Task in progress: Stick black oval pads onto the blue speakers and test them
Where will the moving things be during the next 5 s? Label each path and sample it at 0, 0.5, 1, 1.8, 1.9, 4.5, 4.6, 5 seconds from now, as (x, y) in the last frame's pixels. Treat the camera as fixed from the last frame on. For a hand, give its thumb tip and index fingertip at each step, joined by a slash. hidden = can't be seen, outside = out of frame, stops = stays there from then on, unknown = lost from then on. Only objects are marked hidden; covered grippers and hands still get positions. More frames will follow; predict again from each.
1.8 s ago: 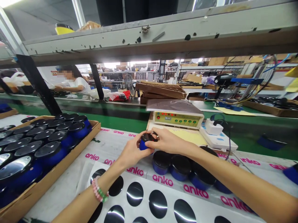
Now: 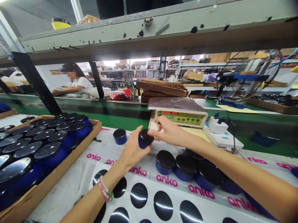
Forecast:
blue speaker with black top: (145, 139) (131, 136) stops
blue speaker with black top: (165, 162) (165, 162) (167, 153) (177, 148) stops
blue speaker with black top: hidden (274, 139) (260, 138) (285, 210) (267, 211) (169, 160) stops
blue speaker with black top: hidden hidden hidden hidden hidden (293, 131) (268, 115) (289, 191)
left hand: (147, 144)/(143, 127) (134, 137)/(127, 128) (174, 156)/(170, 141) (281, 171)/outside (269, 173)/outside unknown
right hand: (150, 131)/(159, 128) (297, 96)/outside (255, 128)/(262, 127) outside outside (272, 119)/(279, 122) (265, 112)/(277, 118) outside

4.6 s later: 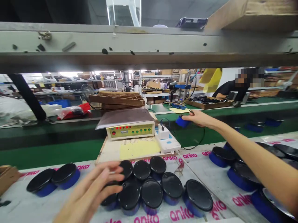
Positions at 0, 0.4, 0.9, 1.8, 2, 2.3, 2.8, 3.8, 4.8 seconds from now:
blue speaker with black top: (183, 121) (158, 221) outside outside outside outside (104, 176) (103, 182) (103, 182)
blue speaker with black top: hidden (244, 195) (244, 195) (244, 195) (244, 195) (244, 195) (226, 161) outside hidden
black test cable with plug: hidden (213, 193) outside hidden hidden hidden hidden (197, 220) outside
left hand: (107, 165)/(123, 165) (139, 187)/(182, 208) unknown
right hand: (182, 118)/(190, 121) outside unknown

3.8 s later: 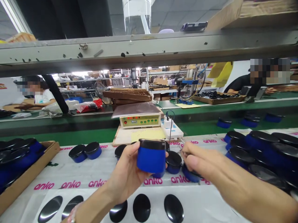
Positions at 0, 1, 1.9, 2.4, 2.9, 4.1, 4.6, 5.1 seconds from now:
blue speaker with black top: (149, 148) (149, 148) (149, 148) hidden hidden (143, 138) (143, 146) hidden
blue speaker with black top: (125, 164) (125, 164) (125, 164) (125, 164) (125, 164) (125, 164) (125, 164) (122, 170)
blue speaker with black top: (152, 156) (162, 169) (167, 181) (171, 170) (181, 144) (172, 147) stops
black test cable with plug: (184, 154) (184, 182) hidden hidden (240, 133) hidden hidden hidden
left hand: (142, 142)/(157, 143) (175, 179)/(163, 149) (161, 195)/(175, 210) (166, 179)/(176, 147) (193, 154)/(186, 141) (122, 159)/(124, 145) (119, 158)/(120, 143) (127, 180)/(125, 157)
right hand: (186, 158)/(178, 160) (186, 184)/(200, 206) (185, 184)/(184, 200) (198, 175)/(193, 180) (238, 137)/(238, 136) (146, 140)/(145, 135) (148, 150)/(145, 145) (130, 151)/(131, 146)

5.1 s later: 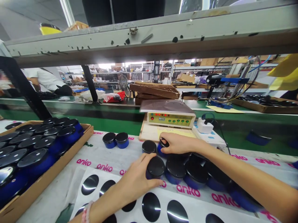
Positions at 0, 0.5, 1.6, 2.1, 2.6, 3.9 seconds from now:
blue speaker with black top: (175, 170) (173, 170) (151, 173) (150, 172) (172, 187) (172, 187)
blue speaker with black top: (196, 175) (196, 175) (196, 175) (188, 176) (199, 187) (199, 187)
blue speaker with black top: hidden hidden (184, 153) (184, 153) (183, 152) (192, 142)
blue speaker with black top: (156, 168) (149, 173) (134, 153) (108, 157) stops
left hand: (163, 182)/(159, 156) (151, 186)/(152, 160) (137, 160)/(130, 138) (155, 182)/(153, 158) (166, 160)/(161, 140) (196, 158)/(183, 126)
right hand: (163, 150)/(164, 145) (163, 173)/(169, 161) (192, 148)/(200, 142) (189, 184)/(189, 179) (181, 157)/(186, 150) (192, 143)/(196, 140)

